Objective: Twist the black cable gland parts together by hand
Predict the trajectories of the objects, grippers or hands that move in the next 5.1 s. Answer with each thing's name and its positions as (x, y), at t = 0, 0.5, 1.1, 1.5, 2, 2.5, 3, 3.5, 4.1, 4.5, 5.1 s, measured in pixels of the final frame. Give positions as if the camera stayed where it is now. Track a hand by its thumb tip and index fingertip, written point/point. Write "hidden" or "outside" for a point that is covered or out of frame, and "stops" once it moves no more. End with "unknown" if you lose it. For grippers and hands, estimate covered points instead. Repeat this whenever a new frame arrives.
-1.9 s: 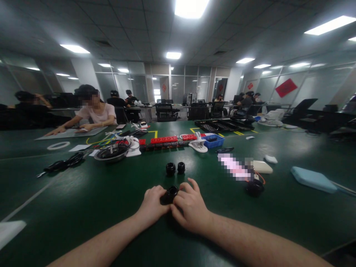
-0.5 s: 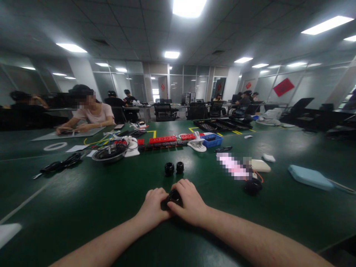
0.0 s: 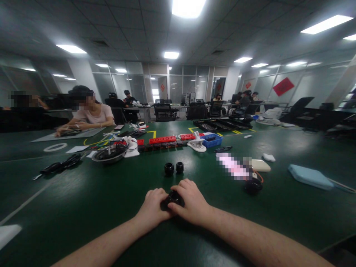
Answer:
left hand: (176, 209)/(170, 206) (175, 210)/(169, 207) (174, 209)/(169, 206) (173, 209)/(168, 205) (172, 209)/(169, 204) (170, 208)/(169, 204) (169, 205)/(171, 201) (170, 204)/(167, 202) (173, 203)/(166, 202) (174, 206)/(166, 202) (175, 206)/(168, 205)
right hand: (170, 206)/(171, 193) (170, 205)/(173, 196) (171, 205)/(172, 195) (167, 210)/(171, 196) (163, 213)/(169, 200) (161, 218)/(168, 203) (160, 229)/(166, 215) (170, 210)/(173, 211) (174, 197)/(178, 200) (172, 197)/(179, 196) (167, 205)/(177, 196)

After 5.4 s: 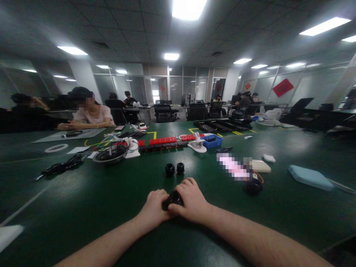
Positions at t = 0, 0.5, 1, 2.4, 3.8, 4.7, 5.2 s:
black cable gland: (172, 200) (173, 203) (173, 203) (168, 207) (171, 197) (171, 198) (173, 200)
left hand: (177, 209)/(170, 208) (178, 216)/(173, 210) (176, 214)/(171, 209) (174, 209)/(172, 205) (177, 206)/(168, 204) (176, 207)/(168, 206) (175, 210)/(169, 206)
right hand: (168, 208)/(178, 198) (170, 209)/(174, 201) (172, 210)/(173, 199) (163, 221)/(169, 209) (176, 197)/(183, 204) (169, 210)/(182, 197) (167, 215)/(178, 197)

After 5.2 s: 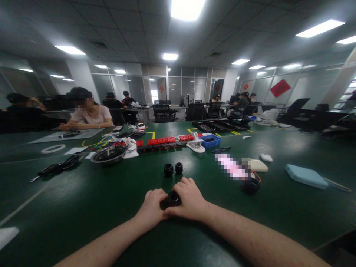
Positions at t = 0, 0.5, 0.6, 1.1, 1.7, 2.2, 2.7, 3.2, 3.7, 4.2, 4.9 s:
black cable gland: (171, 200) (171, 201) (171, 201) (169, 203) (169, 203) (170, 200) (168, 206) (165, 208) (164, 205) (167, 197) (168, 196)
right hand: (165, 214)/(176, 197) (165, 211)/(173, 197) (164, 210)/(173, 198) (168, 205)/(171, 201) (169, 203)/(172, 199) (167, 203)/(170, 197) (160, 220)/(167, 205) (159, 229)/(165, 213) (159, 231)/(165, 216) (163, 221)/(173, 215) (172, 199)/(179, 204)

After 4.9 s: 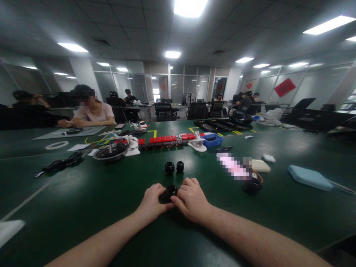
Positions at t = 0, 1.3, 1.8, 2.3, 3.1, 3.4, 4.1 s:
black cable gland: (169, 194) (172, 196) (172, 197) (172, 197) (170, 199) (169, 201) (165, 202)
right hand: (173, 197)/(180, 202) (167, 202)/(177, 194) (169, 203)/(173, 192) (170, 202)/(173, 192) (162, 209)/(169, 196) (160, 213)/(168, 198) (160, 229)/(166, 210)

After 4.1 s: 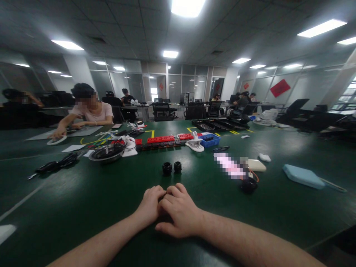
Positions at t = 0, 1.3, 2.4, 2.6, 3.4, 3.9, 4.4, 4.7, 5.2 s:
black cable gland: (162, 203) (167, 194) (169, 197) (169, 198) (169, 200) (169, 200) (168, 203) (164, 206) (165, 196)
left hand: (167, 202)/(167, 201) (173, 202)/(164, 201) (171, 205)/(165, 203) (173, 207)/(166, 204) (173, 209)/(168, 206) (172, 211)/(167, 205) (170, 209)/(167, 204) (171, 208)/(169, 202) (164, 202)/(164, 203)
right hand: (157, 230)/(163, 211) (171, 199)/(178, 200) (163, 208)/(174, 194) (163, 208)/(174, 195) (165, 205)/(171, 197) (164, 207)/(170, 197) (159, 215)/(168, 201) (156, 225)/(164, 207) (158, 227)/(165, 214)

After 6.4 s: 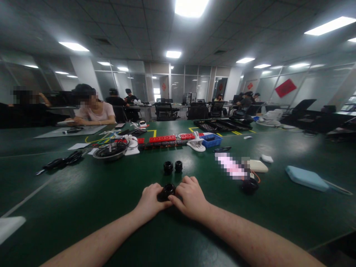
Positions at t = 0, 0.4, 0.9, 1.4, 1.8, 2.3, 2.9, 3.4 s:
black cable gland: (167, 191) (169, 192) (171, 194) (171, 195) (170, 196) (169, 197) (166, 200) (164, 203)
right hand: (170, 196)/(179, 198) (168, 199)/(178, 193) (165, 202)/(175, 194) (167, 201)/(171, 191) (167, 201)/(171, 191) (164, 204)/(170, 192) (159, 212)/(165, 197) (157, 224)/(163, 208)

